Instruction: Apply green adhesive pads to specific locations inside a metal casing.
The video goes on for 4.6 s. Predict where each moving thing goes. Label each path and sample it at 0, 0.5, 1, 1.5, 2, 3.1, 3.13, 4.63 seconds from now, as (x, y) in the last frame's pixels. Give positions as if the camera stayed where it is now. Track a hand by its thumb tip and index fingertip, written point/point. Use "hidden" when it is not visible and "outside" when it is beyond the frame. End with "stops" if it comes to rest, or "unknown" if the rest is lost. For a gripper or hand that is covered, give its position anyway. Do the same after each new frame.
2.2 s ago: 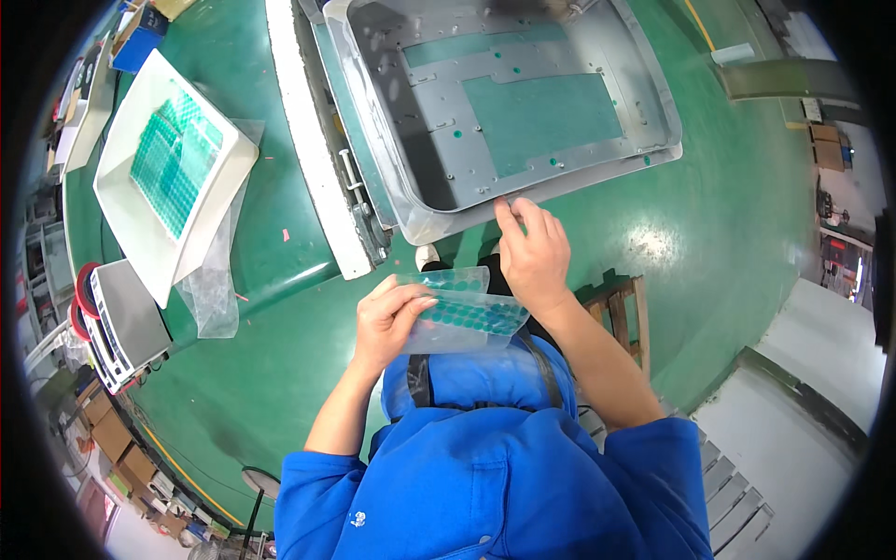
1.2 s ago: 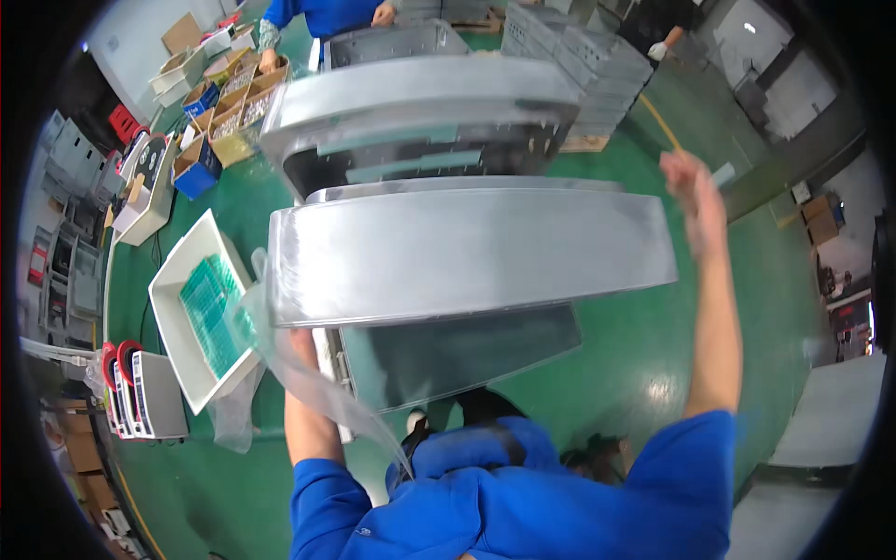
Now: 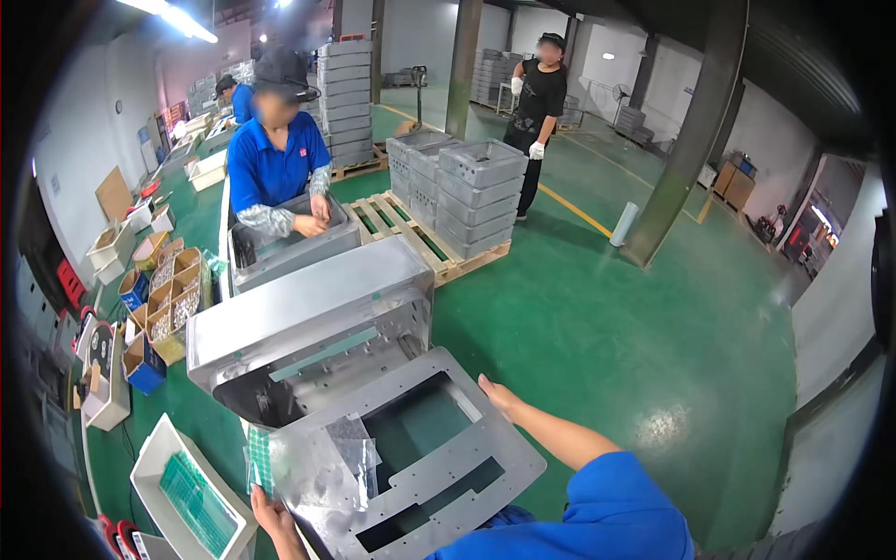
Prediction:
clear sheets of green adhesive dots: (287, 459) (330, 458) (359, 479) (360, 482) (363, 486) (370, 474) (370, 474) (386, 472)
left hand: (253, 488)/(260, 486) (292, 475)/(296, 477) (343, 484)/(343, 491) (348, 487)/(349, 496) (349, 489)/(348, 492) (353, 472)/(352, 468) (352, 471)/(353, 467) (350, 475)/(354, 475)
right hand: (479, 376)/(474, 387) (533, 220)/(543, 210) (374, 484)/(357, 455) (381, 487)/(380, 468) (381, 485)/(377, 468) (364, 462)/(360, 456) (363, 461)/(360, 455) (373, 384)/(374, 383)

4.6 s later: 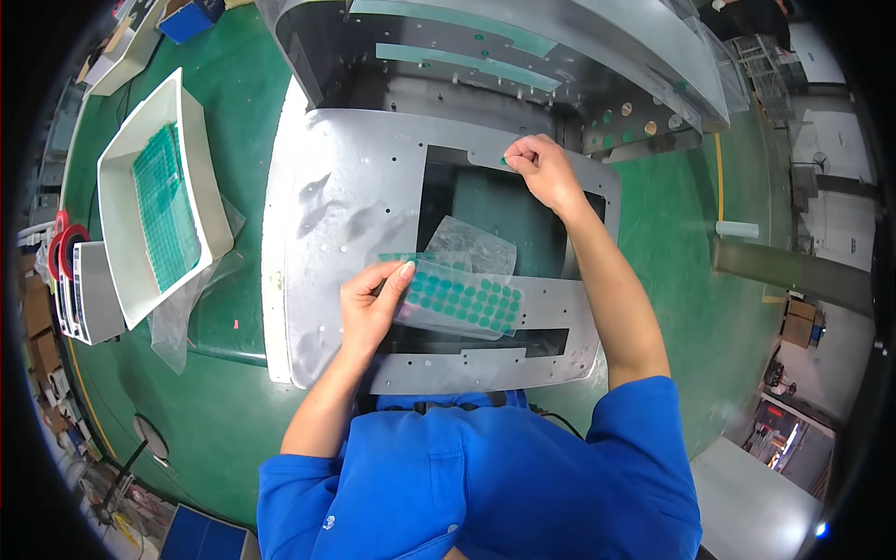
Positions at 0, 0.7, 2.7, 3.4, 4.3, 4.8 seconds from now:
clear sheets of green adhesive dots: (459, 297) (461, 296) (431, 330) (433, 328) (409, 343) (494, 350)
left hand: (409, 269)/(409, 268) (408, 268)/(411, 267) (381, 306)/(387, 305) (381, 305)/(388, 302) (363, 339)/(361, 332) (453, 342)/(451, 335)
right hand: (511, 160)/(511, 158) (510, 160)/(511, 160) (409, 209)/(407, 205) (404, 204)/(405, 203) (469, 344)/(471, 328) (543, 358)/(543, 345)

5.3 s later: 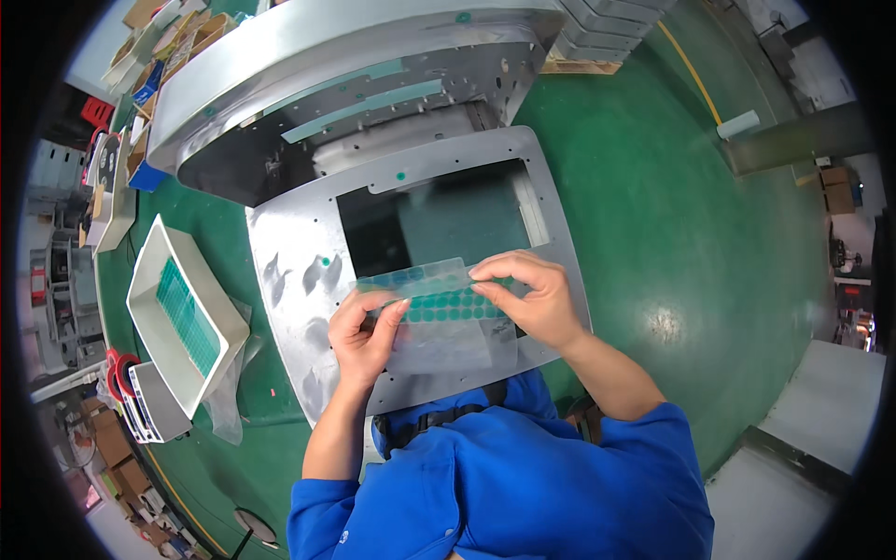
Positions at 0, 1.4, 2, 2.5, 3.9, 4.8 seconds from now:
clear sheets of green adhesive dots: (437, 301) (445, 293) (387, 405) (401, 413) (413, 399) (400, 416)
left hand: (402, 305)/(396, 303) (396, 289)/(393, 289) (348, 412)/(335, 410) (373, 415)/(368, 413) (381, 403)/(377, 398) (366, 420)/(361, 418)
right hand: (484, 288)/(483, 278) (547, 202)/(549, 198) (424, 387)/(421, 380) (433, 383)/(432, 378) (445, 283)/(446, 279) (432, 375)/(431, 372)

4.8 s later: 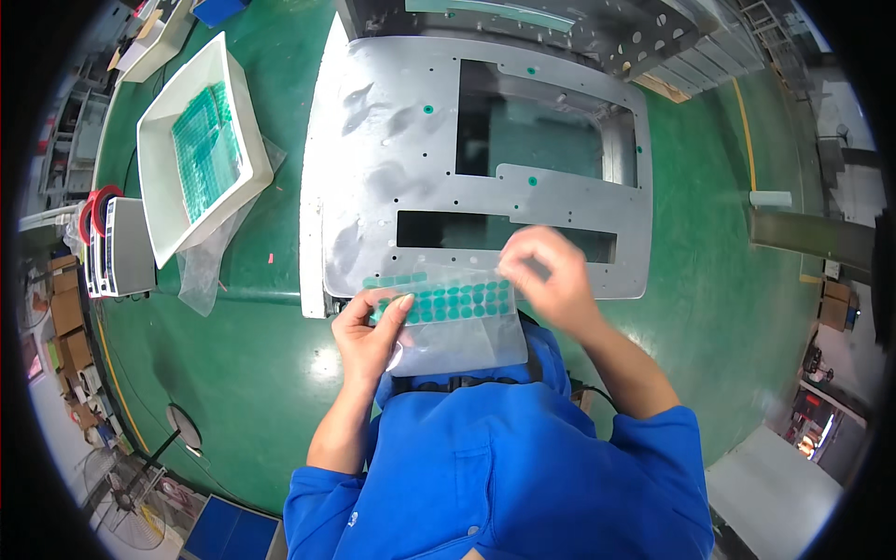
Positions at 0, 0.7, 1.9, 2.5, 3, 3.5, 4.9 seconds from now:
grey metal casing: (490, 171) (490, 171) (490, 171) (490, 171) (490, 171) (490, 171) (503, 53)
clear sheets of green adhesive dots: (451, 307) (446, 304) (477, 364) (490, 369) (490, 366) (485, 366) (319, 94)
round green adhesive pad: (498, 270) (517, 207) (514, 201) (514, 201) (514, 201) (514, 201) hidden
left hand: (406, 300)/(400, 297) (403, 296)/(398, 292) (435, 359)/(427, 355) (448, 366)/(442, 361) (450, 361)/(445, 355) (446, 361)/(441, 355) (258, 81)/(258, 74)
right hand: (512, 264)/(514, 259) (528, 208)/(529, 205) (543, 340)/(542, 334) (571, 258)/(570, 256) (570, 256)/(570, 257) (563, 255)/(574, 245) (645, 168)/(631, 156)

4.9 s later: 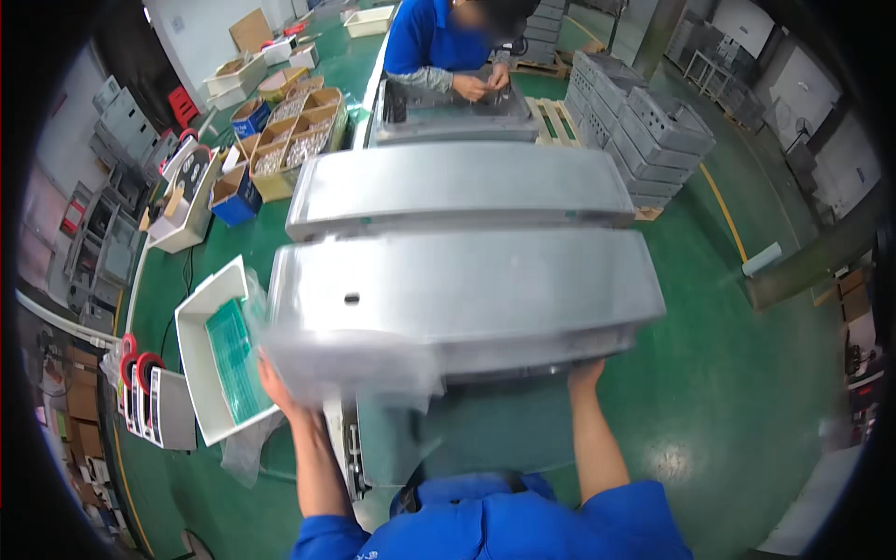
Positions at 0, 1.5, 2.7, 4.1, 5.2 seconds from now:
grey metal casing: hidden hidden (546, 478) (465, 408) (465, 408)
clear sheets of green adhesive dots: (329, 357) hidden (248, 518) (464, 443) (433, 441)
left hand: (283, 348)/(281, 334) (546, 455)/(543, 434) (208, 529)/(207, 525) (442, 441)/(435, 442) (404, 440)/(399, 443)

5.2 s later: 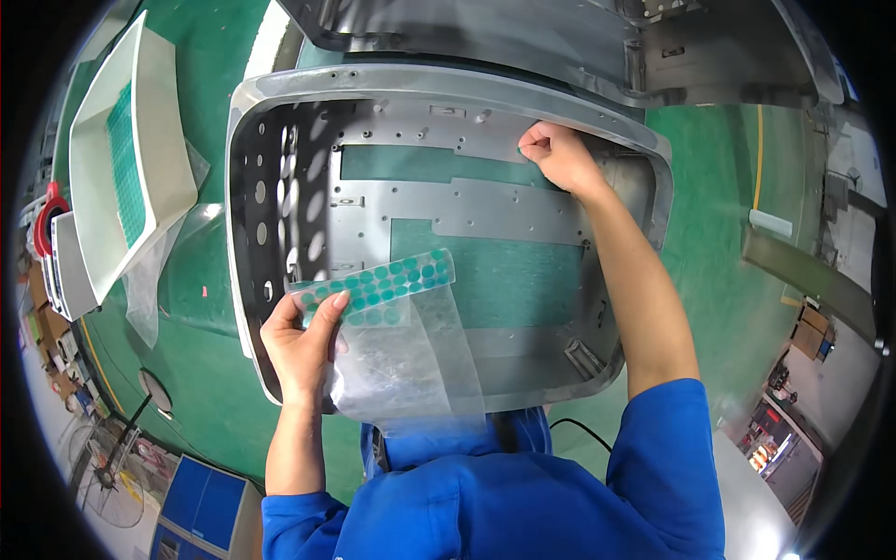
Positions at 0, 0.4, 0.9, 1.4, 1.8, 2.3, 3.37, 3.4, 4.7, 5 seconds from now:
clear sheets of green adhesive dots: (389, 297) (390, 293) (391, 292) (394, 292) (394, 292) (380, 317) (376, 333) stops
left hand: (339, 292)/(331, 294) (339, 290)/(331, 292) (341, 290)/(331, 293) (343, 291)/(334, 294) (344, 289)/(335, 292) (328, 324)/(317, 321) (332, 335)/(323, 334) stops
right hand: (525, 151)/(525, 147) (524, 147)/(526, 144) (525, 146)/(526, 143) (526, 147)/(523, 144) (535, 172)/(527, 139) (523, 186)/(524, 147) (471, 191)/(471, 188) stops

